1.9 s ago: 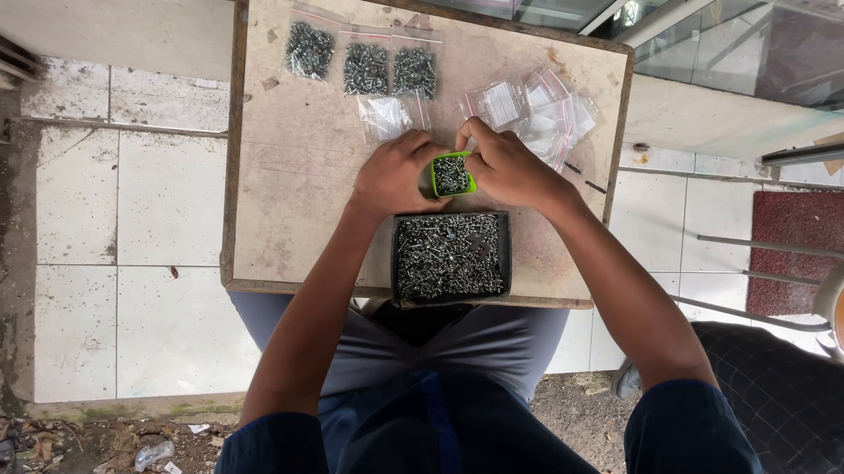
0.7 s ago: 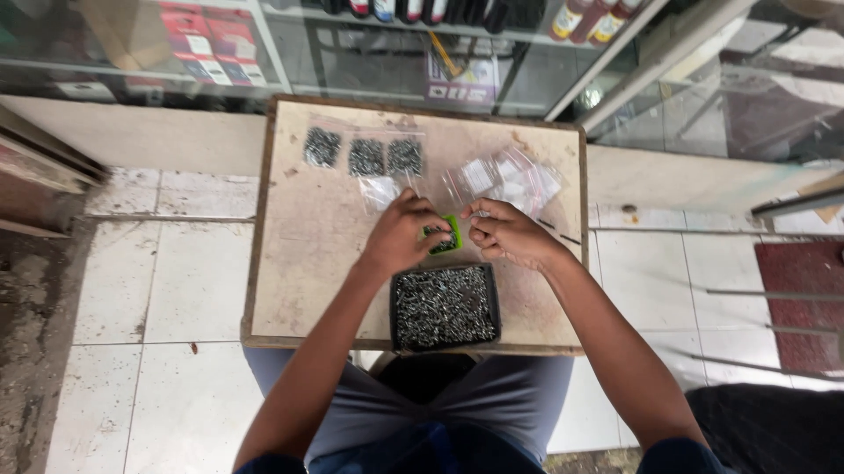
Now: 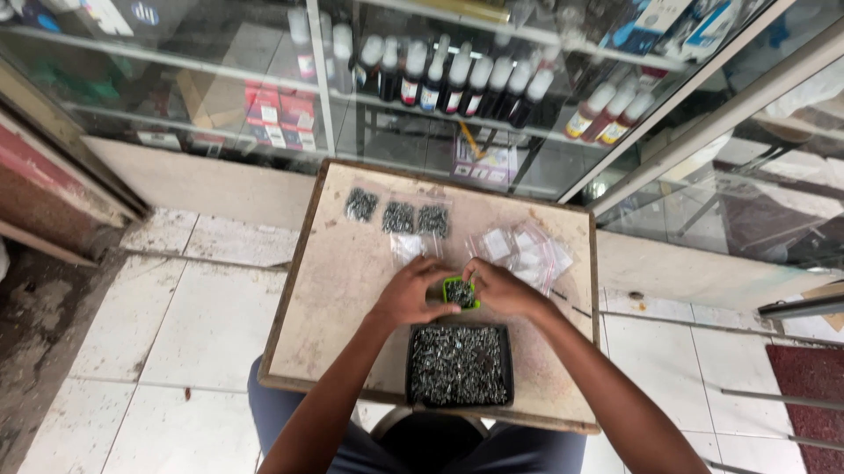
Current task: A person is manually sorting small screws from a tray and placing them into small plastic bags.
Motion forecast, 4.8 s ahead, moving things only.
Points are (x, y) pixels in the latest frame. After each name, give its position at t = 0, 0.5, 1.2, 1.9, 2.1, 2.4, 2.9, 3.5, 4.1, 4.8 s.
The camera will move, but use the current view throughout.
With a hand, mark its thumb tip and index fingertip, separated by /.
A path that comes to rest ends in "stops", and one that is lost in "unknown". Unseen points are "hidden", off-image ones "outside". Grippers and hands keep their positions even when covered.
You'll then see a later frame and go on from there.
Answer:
left hand: (464, 308)/(460, 272) (457, 310)/(454, 275) (454, 308)/(449, 274) (456, 307)/(451, 270) (455, 307)/(454, 270) (456, 307)/(451, 272) (454, 307)/(450, 274) (456, 306)/(451, 270) (457, 281)/(455, 266) (458, 272)/(461, 271)
right hand: (475, 286)/(465, 283) (456, 283)/(454, 279) (454, 271)/(446, 277) (455, 275)/(452, 289) (470, 266)/(465, 276) (463, 270)/(457, 283) (471, 278)/(468, 285) (474, 278)/(475, 280) (499, 266)/(496, 253) (492, 278)/(495, 276)

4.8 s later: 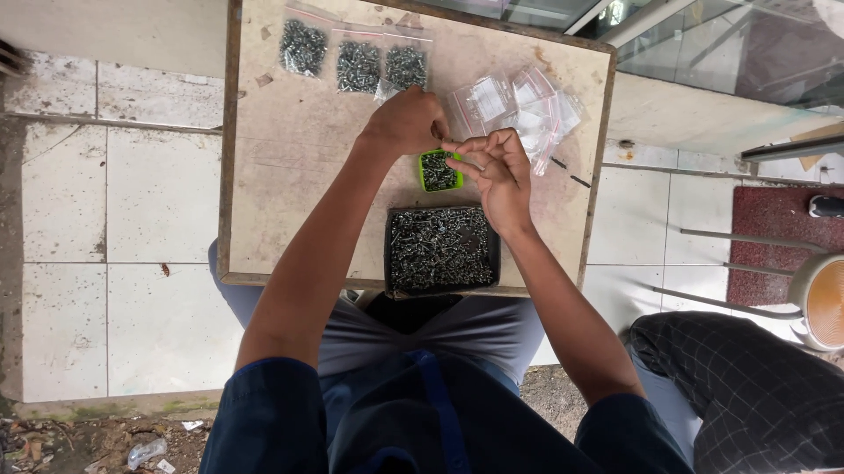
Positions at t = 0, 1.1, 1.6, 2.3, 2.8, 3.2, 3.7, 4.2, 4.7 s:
small green plastic cup: (439, 170) (439, 170) (441, 171) (466, 171) (471, 168) stops
small clear zip bag: (390, 91) (417, 115) (417, 115) (417, 115) (426, 135) (397, 185) (395, 196) (401, 206) (405, 204)
left hand: (439, 144)/(443, 142) (437, 154)/(431, 156) (444, 200)/(442, 142) (426, 158)/(439, 89) (414, 144)/(431, 127) (410, 189)/(406, 150) (402, 204)/(410, 163) (402, 212)/(419, 168) (390, 209)/(414, 172)
right hand: (482, 157)/(487, 155) (476, 134)/(478, 132) (488, 212)/(474, 196) (461, 198)/(468, 148) (457, 185)/(472, 142) (420, 186)/(413, 178) (407, 180)/(413, 177) (410, 191)/(410, 190) (401, 193)/(401, 189)

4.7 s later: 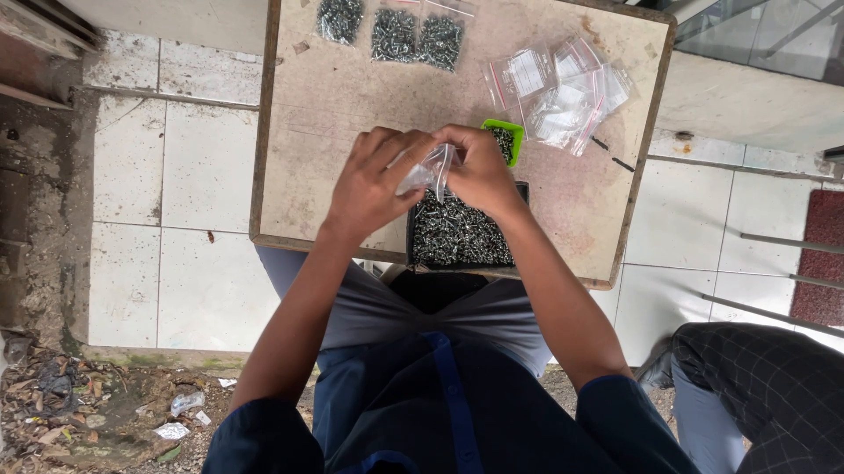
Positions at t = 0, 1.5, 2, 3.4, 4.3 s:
small clear zip bag: (429, 171) (425, 152) (423, 149) (443, 142) (430, 130)
left hand: (414, 176)/(439, 136) (452, 159)/(441, 120) (449, 165)/(437, 122) (445, 155)/(453, 118) (436, 142)/(439, 101)
right hand: (427, 162)/(426, 158) (437, 148)/(443, 141) (443, 147)/(447, 143) (477, 160)/(488, 115) (476, 163)/(501, 111)

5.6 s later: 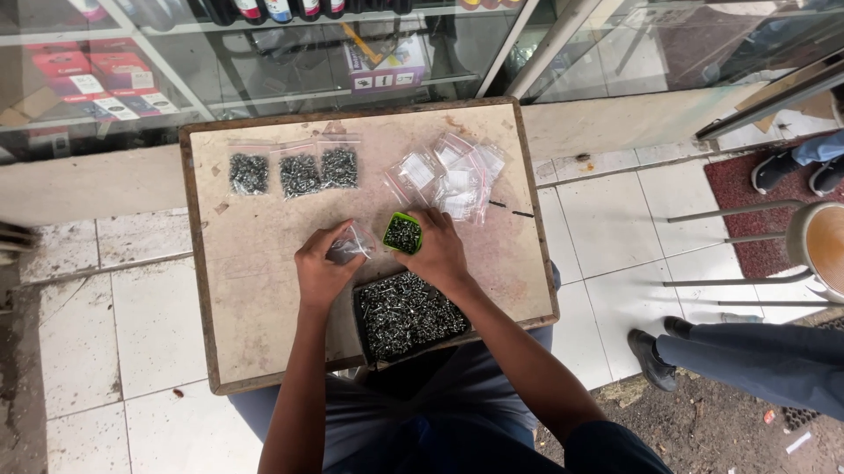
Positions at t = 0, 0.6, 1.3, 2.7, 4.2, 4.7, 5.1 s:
small green plastic cup: (404, 233) (404, 235) (404, 235) (403, 234) (392, 216) (389, 225) (389, 225)
left hand: (363, 250)/(350, 221) (366, 254)/(357, 223) (368, 256)/(356, 223) (372, 256)/(358, 224) (368, 247)/(344, 219) (376, 249)/(357, 218) (388, 249)/(362, 215)
right hand: (393, 256)/(408, 215) (398, 256)/(409, 214) (397, 256)/(408, 214) (398, 250)/(407, 212) (390, 237)/(400, 192) (396, 238)/(384, 204) (397, 236)/(382, 206)

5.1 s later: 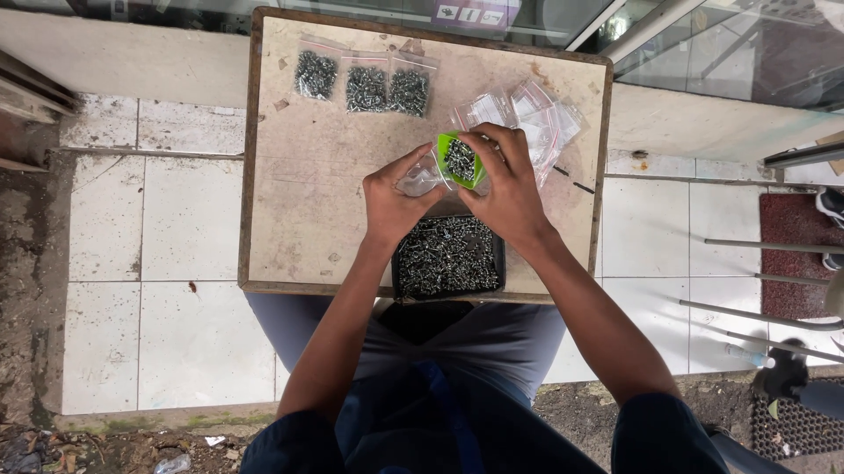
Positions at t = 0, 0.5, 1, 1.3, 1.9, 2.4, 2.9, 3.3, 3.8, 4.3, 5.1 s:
small green plastic cup: (459, 159) (457, 156) (460, 154) (456, 151) (455, 146) (451, 146) (446, 142) (452, 139) (478, 136) (477, 189) (503, 175)
left hand: (445, 187)/(432, 143) (451, 182)/(430, 141) (446, 184)/(425, 143) (447, 180)/(420, 140) (445, 175)/(413, 134) (444, 176)/(415, 137) (438, 172)/(408, 134) (444, 174)/(412, 134) (450, 175)/(417, 135) (442, 172)/(405, 132) (434, 181)/(424, 147)
right hand: (462, 174)/(460, 136) (465, 167)/(447, 134) (467, 165)/(446, 132) (466, 160)/(443, 132) (458, 157)/(435, 132) (459, 159)/(432, 140) (448, 160)/(419, 144) (464, 153)/(425, 141) (478, 143)/(461, 123) (450, 198)/(466, 154) (428, 176)/(433, 164)

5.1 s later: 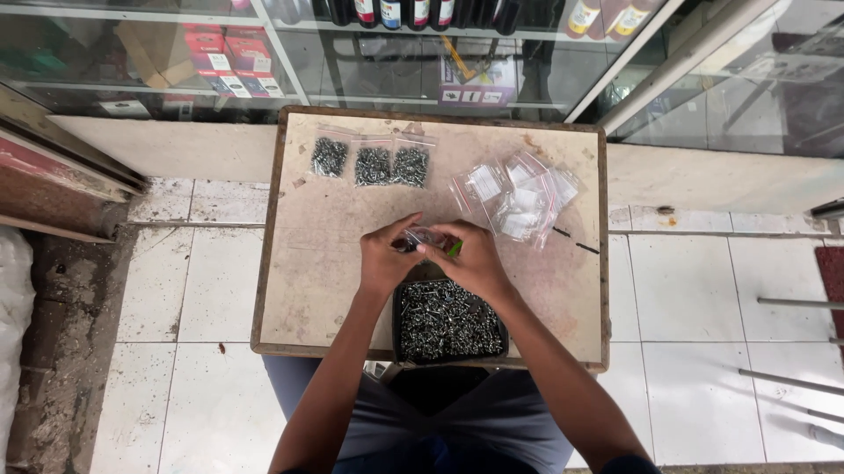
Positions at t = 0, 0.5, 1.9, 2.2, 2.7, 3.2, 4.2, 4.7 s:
left hand: (432, 245)/(421, 214) (102, 258)/(179, 271) outside/(6, 339) (17, 329)/(35, 321) (40, 322)/(50, 317) (80, 254)/(148, 296) (406, 232)/(409, 231) (418, 235)/(421, 231)

